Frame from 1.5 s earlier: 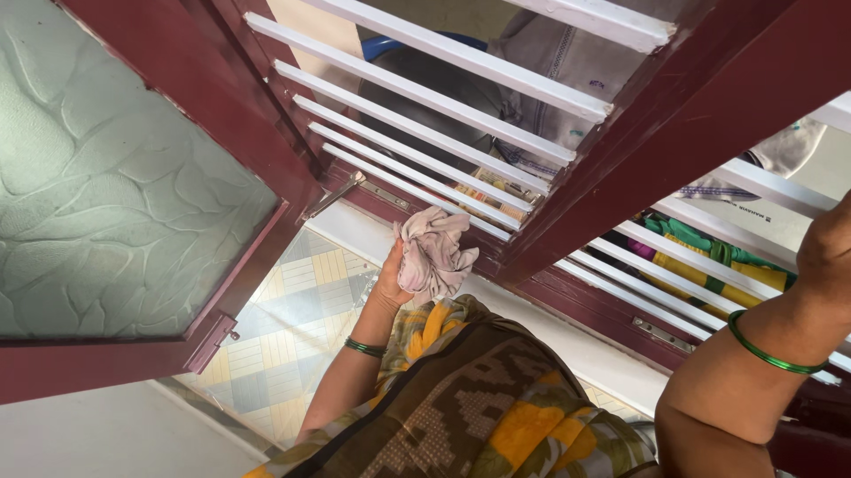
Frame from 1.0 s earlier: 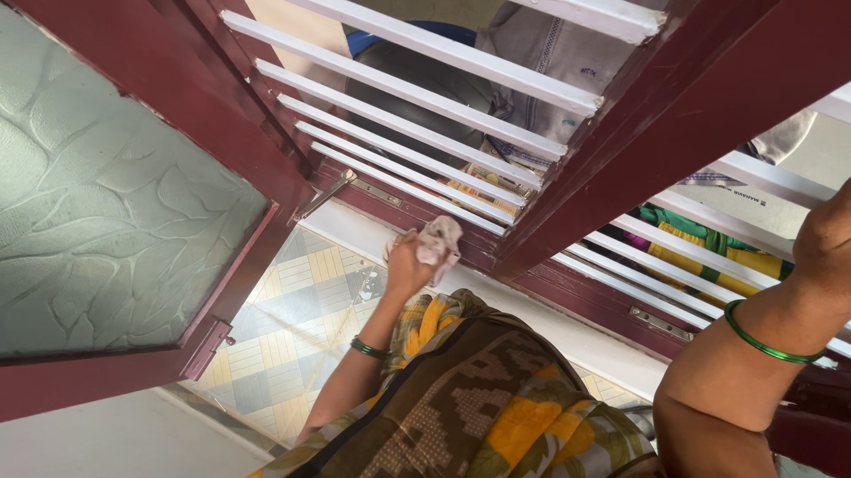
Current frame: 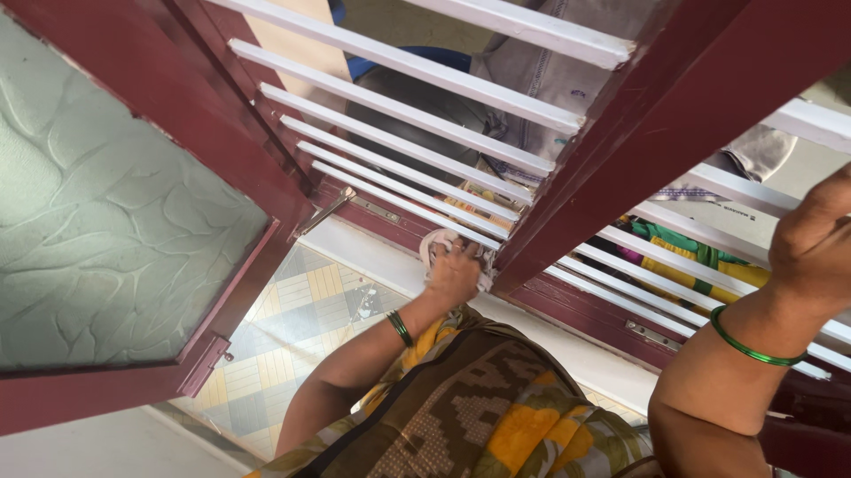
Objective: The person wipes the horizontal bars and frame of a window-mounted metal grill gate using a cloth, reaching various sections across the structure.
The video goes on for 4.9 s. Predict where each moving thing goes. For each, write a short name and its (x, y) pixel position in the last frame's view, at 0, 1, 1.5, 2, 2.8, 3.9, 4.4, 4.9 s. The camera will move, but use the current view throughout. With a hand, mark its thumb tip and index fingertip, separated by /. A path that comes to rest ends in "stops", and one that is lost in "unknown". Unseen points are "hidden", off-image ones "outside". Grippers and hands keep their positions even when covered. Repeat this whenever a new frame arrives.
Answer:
pale pink cloth: (451, 256) (430, 260) (454, 264) (461, 267) (463, 276) (441, 282) (384, 252) (351, 242)
left hand: (470, 286)/(468, 274) (444, 283)/(450, 251) (469, 288)/(471, 262) (473, 293)/(476, 267) (474, 301)/(477, 280) (455, 292)/(464, 262) (407, 271)/(393, 228) (379, 248)/(352, 211)
right hand: outside/(812, 212) outside outside/(847, 164) outside outside (846, 174)/(827, 176) unknown

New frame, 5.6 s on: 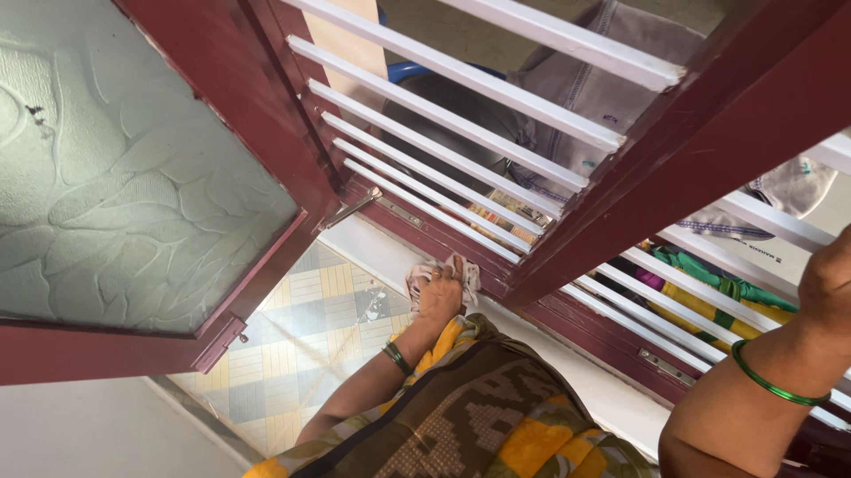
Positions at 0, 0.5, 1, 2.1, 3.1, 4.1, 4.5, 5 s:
pale pink cloth: (443, 279) (475, 252) (607, 226) (529, 294) (580, 205) (544, 256) (528, 264) (552, 225)
left hand: (460, 303)/(453, 257) (492, 284)/(488, 235) (680, 287)/(628, 190) (553, 318)/(547, 291) (641, 271)/(597, 173) (586, 288)/(539, 226) (566, 292)/(535, 241) (607, 271)/(563, 197)
right hand: outside/(820, 235) outside outside outside outside outside outside outside

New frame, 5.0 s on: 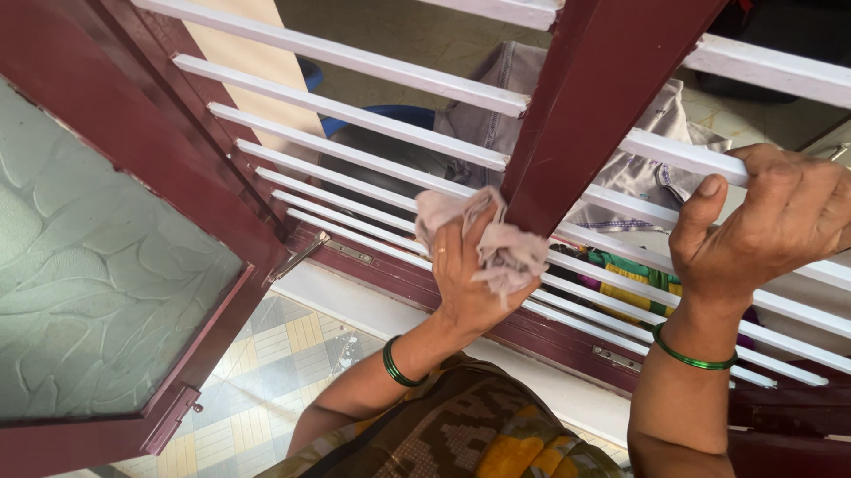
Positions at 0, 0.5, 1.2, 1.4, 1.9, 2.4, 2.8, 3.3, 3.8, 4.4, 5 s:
pale pink cloth: (484, 239) (486, 264) (465, 290) (474, 250) (559, 173) (534, 227) (507, 261) (496, 284) (487, 296) (454, 250) (522, 209)
left hand: (541, 274)/(488, 212) (538, 294)/(489, 241) (516, 328)/(480, 266) (549, 327)/(495, 220) (637, 228)/(540, 137) (591, 250)/(523, 189) (556, 281)/(499, 236) (530, 300)/(489, 267) (511, 324)/(480, 284) (549, 287)/(469, 198) (586, 245)/(519, 181)
right hand: (721, 194)/(739, 181) (732, 200)/(742, 186) (744, 201)/(755, 186) (747, 200)/(757, 183) (723, 212)/(743, 196) (742, 215)/(756, 201) (739, 209)/(753, 197) (743, 210)/(755, 191) (744, 207)/(754, 189) (733, 207)/(757, 184) (738, 205)/(764, 179)

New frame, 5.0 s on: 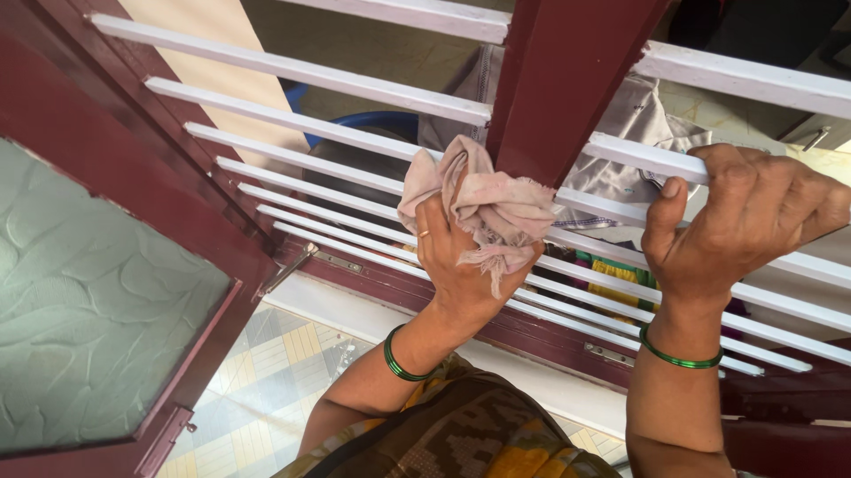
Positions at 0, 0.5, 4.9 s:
pale pink cloth: (481, 206) (459, 255) (457, 294)
left hand: (544, 237)/(476, 180) (506, 260)/(461, 233) (493, 310)/(449, 282)
right hand: (681, 191)/(706, 165) (651, 173)/(682, 153) (797, 189)/(765, 178)

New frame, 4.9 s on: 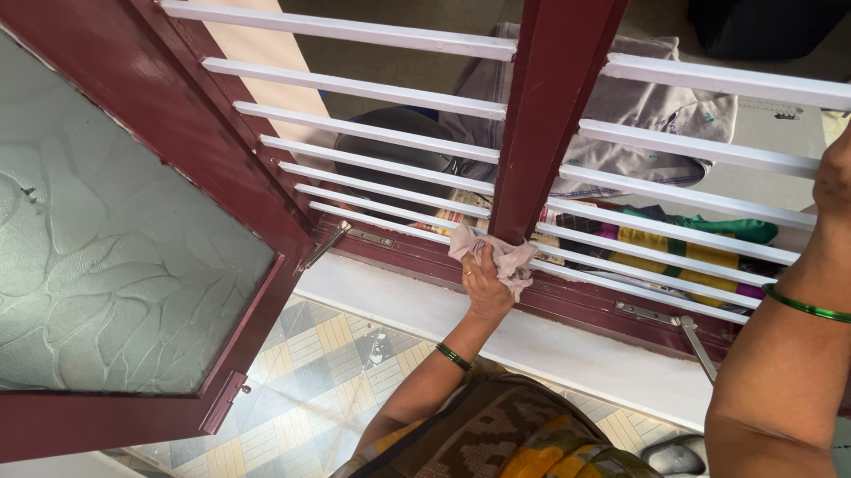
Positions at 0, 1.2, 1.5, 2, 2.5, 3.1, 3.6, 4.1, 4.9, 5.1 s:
pale pink cloth: (495, 258) (475, 284) (472, 234) (529, 160) (515, 217) (490, 278) (488, 294) (480, 269) (514, 231) (508, 259)
left hand: (531, 273)/(487, 245) (496, 287)/(466, 259) (528, 250)/(474, 195) (580, 176)/(499, 130) (561, 226)/(493, 186) (517, 292)/(478, 265) (500, 309)/(481, 279) (518, 280)/(467, 250) (558, 241)/(496, 206) (542, 263)/(494, 238)
right hand: outside/(826, 108) outside/(840, 100) outside/(832, 129) outside outside/(841, 120) outside/(850, 126) outside outside outside outside

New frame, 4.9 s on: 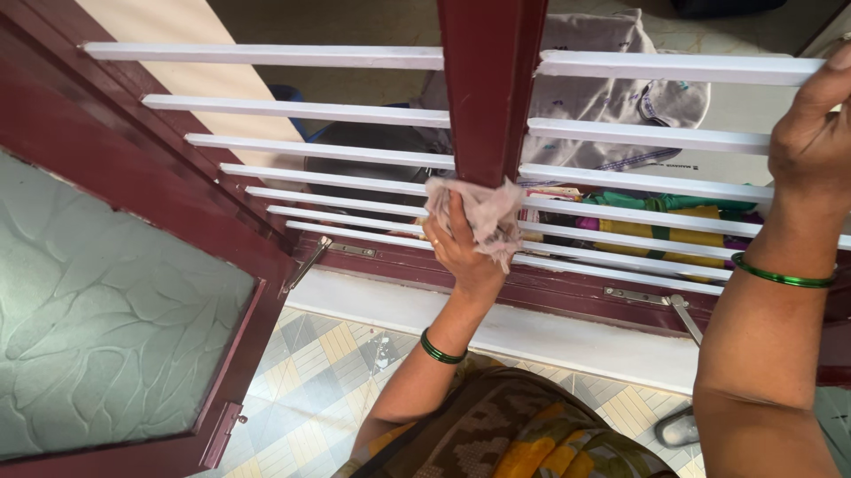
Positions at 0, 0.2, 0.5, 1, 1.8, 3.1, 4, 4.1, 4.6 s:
pale pink cloth: (477, 216) (481, 246) (482, 263) (474, 290) (479, 184) (477, 287) (486, 121) (483, 135) (481, 178)
left hand: (522, 222)/(455, 194) (515, 246)/(463, 227) (508, 266)/(468, 247) (477, 322)/(475, 282) (535, 198)/(456, 160) (492, 306)/(468, 273) (567, 152)/(441, 90) (566, 163)/(437, 108) (519, 174)/(448, 152)
right hand: outside/(807, 97) (848, 80)/(801, 91) (845, 65)/(805, 97) (828, 46)/(809, 69) (837, 66)/(814, 82) (841, 49)/(820, 81) (846, 61)/(826, 90) (841, 60)/(823, 93) (850, 65)/(819, 89)

